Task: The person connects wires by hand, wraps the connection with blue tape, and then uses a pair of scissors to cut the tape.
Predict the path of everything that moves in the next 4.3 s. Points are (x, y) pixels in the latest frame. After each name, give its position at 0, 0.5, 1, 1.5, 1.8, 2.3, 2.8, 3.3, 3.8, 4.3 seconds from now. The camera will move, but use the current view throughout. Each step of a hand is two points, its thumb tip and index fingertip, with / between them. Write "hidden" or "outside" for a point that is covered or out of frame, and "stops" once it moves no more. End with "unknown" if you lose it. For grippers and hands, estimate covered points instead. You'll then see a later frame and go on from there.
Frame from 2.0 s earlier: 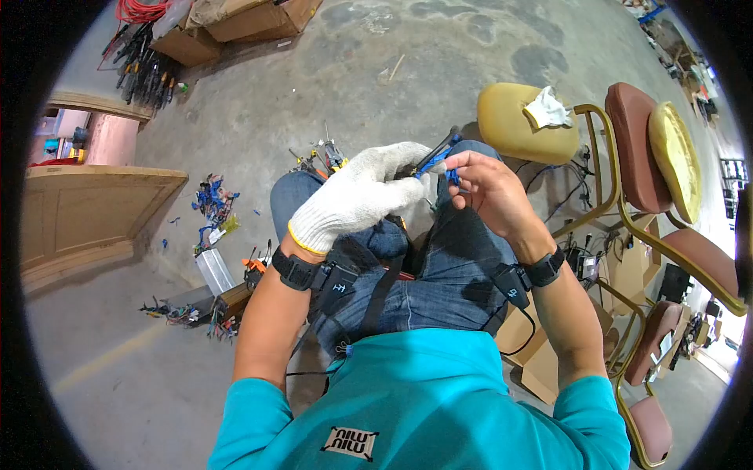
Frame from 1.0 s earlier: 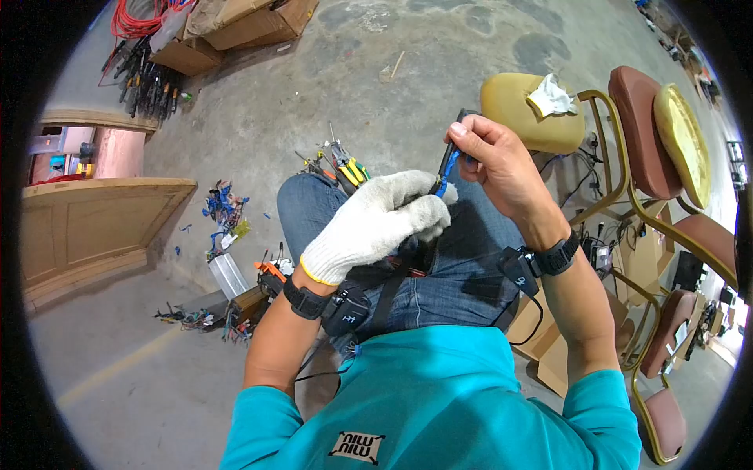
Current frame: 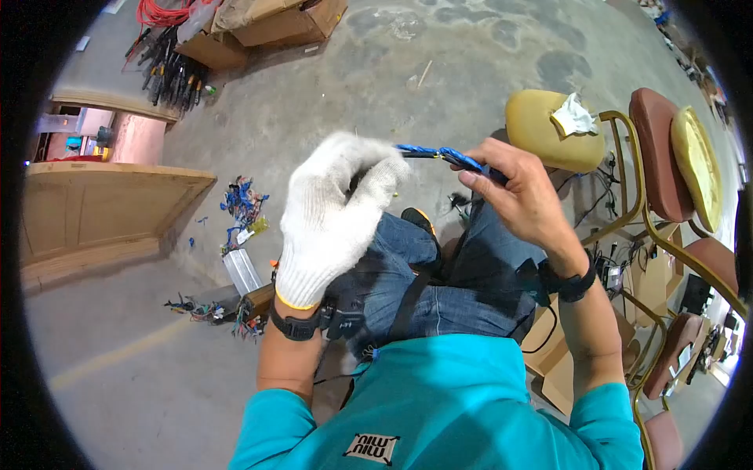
black cable wrapped with blue tape: (439, 154) (441, 165) (445, 176) (438, 183) (440, 196) (446, 206) (451, 192) (450, 193) (452, 212) (453, 233)
left hand: (401, 171)/(398, 164) (419, 181)/(427, 172) (430, 191)/(431, 182) (423, 197)/(426, 191) (427, 210)/(430, 205) (434, 228)/(435, 210) (413, 195)/(429, 188) (407, 192)/(420, 183) (420, 212)/(438, 205) (427, 233)/(443, 227)
right hand: (464, 178)/(464, 164) (469, 181)/(469, 155) (456, 186)/(457, 164) (463, 188)/(461, 163) (462, 196)/(463, 182) (466, 195)/(464, 187) (481, 178)/(470, 182) (479, 180)/(468, 181) (481, 201)/(474, 195) (462, 198)/(462, 201)

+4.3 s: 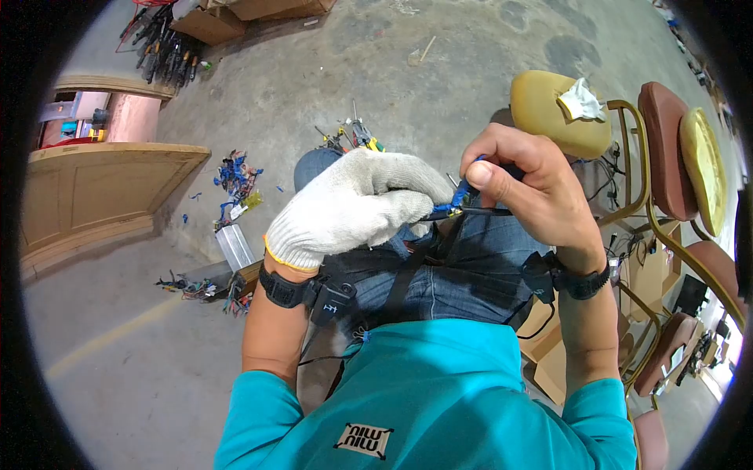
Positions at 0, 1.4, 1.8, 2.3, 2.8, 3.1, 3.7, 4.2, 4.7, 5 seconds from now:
black cable wrapped with blue tape: (453, 209) (462, 211) (463, 197) (463, 190) (455, 174) (469, 183) (476, 194) (474, 201) (476, 206) (473, 196)
left hand: (424, 208)/(442, 202) (429, 194)/(451, 178) (436, 184)/(451, 165) (434, 179)/(445, 168) (450, 193)/(456, 188) (441, 199)/(458, 169) (432, 207)/(464, 171) (452, 208)/(459, 201) (460, 195)/(468, 213) (457, 199)/(461, 192)
right hand: (465, 169)/(465, 174) (507, 212)/(499, 202) (474, 215)/(477, 180) (477, 191)/(487, 184) (482, 181)/(499, 150) (517, 138)/(468, 210) (482, 190)/(474, 204) (478, 217)/(477, 206) (476, 225)/(479, 209) (468, 222)/(475, 207)

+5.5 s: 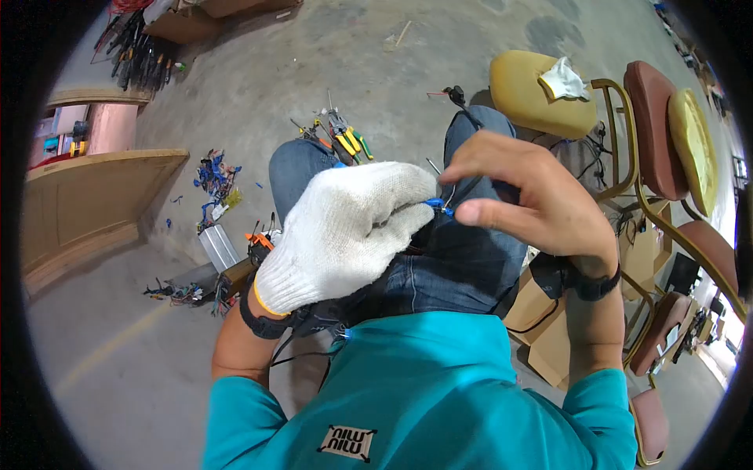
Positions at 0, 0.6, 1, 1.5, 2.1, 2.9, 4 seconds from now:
black cable wrapped with blue tape: (440, 206) (435, 201) (433, 210) (417, 223) stops
left hand: (420, 215)/(425, 191) (400, 219)/(422, 180) (394, 226)/(420, 183) (390, 232)/(410, 196) (392, 226)/(415, 189) (406, 230)/(414, 199) (393, 235)/(414, 198)
right hand: (461, 216)/(454, 184) (465, 227)/(475, 218) (470, 231)/(477, 221) (441, 229)/(444, 223) (426, 232)/(426, 238) (445, 215)/(450, 221) (438, 212)/(416, 237)

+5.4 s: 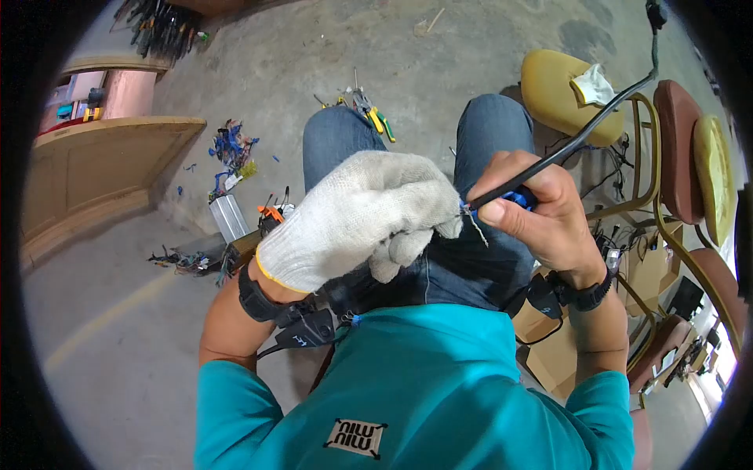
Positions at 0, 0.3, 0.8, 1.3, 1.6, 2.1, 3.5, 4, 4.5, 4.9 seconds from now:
black cable wrapped with blue tape: (466, 208) (461, 209) (457, 202) (463, 195) (462, 193) (456, 190) (441, 196) (445, 203) (449, 203) (453, 197)
left hand: (451, 193)/(443, 227) (445, 202)/(440, 235) (454, 187)/(455, 213) (460, 208)/(450, 211) (460, 206)/(450, 206) (451, 182)/(447, 197) (422, 210)/(450, 185) (437, 207)/(442, 193) (446, 208)/(436, 207) (440, 202)/(432, 200)
right hand: (482, 216)/(470, 203) (482, 212)/(468, 201) (480, 202)/(467, 193) (474, 201)/(462, 190) (473, 197)/(465, 183) (483, 197)/(501, 158) (468, 212)/(474, 202) (465, 213)/(468, 204) (454, 217)/(469, 206) (454, 215)/(461, 184)

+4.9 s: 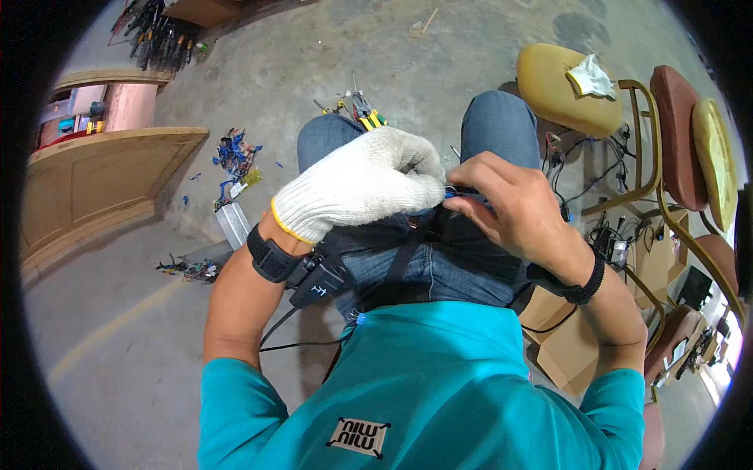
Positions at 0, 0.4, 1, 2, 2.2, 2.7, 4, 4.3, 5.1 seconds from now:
black cable wrapped with blue tape: (449, 192) (443, 191) (446, 188) (439, 186) (443, 175) (456, 158) (432, 187) (448, 180) (449, 176)
left hand: (437, 196)/(429, 195) (434, 194)/(428, 195) (432, 187)/(419, 188) (428, 176)/(438, 174) (418, 175)/(429, 172) (414, 165)/(432, 158) (413, 195)/(409, 186) (449, 191)/(447, 180) (443, 182)/(434, 191)
right hand: (452, 209)/(457, 177) (467, 210)/(458, 189) (480, 210)/(477, 183) (468, 197)/(461, 183) (477, 189)/(468, 175) (484, 172)/(482, 159) (455, 195)/(460, 183) (460, 194)/(463, 181) (468, 192)/(464, 181)

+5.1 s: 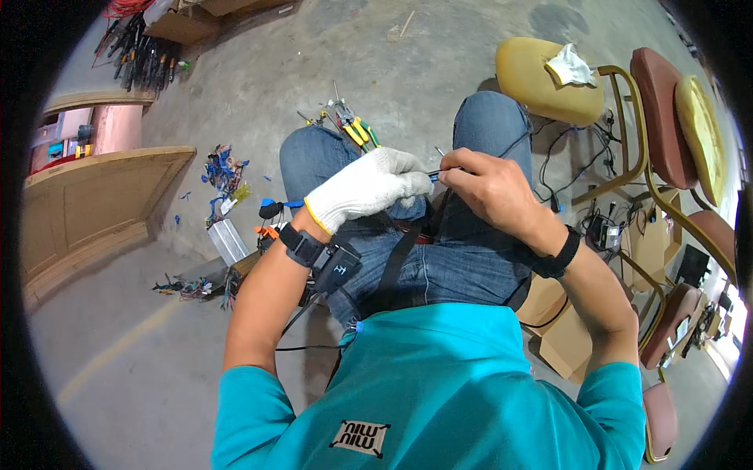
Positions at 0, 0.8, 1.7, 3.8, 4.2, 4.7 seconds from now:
black cable wrapped with blue tape: (433, 175) (436, 180) (326, 202) (329, 194) (326, 196) (309, 206)
left hand: (427, 182)/(420, 192) (427, 183)/(422, 191) (434, 183)/(429, 185) (446, 190)/(443, 193) (445, 191)/(444, 193) (440, 202)/(440, 208)
right hand: (453, 189)/(448, 179) (443, 180)/(449, 183) (452, 176)/(462, 183) (479, 51)/(472, 28) (444, 132)/(434, 104) (460, 201)/(443, 172)

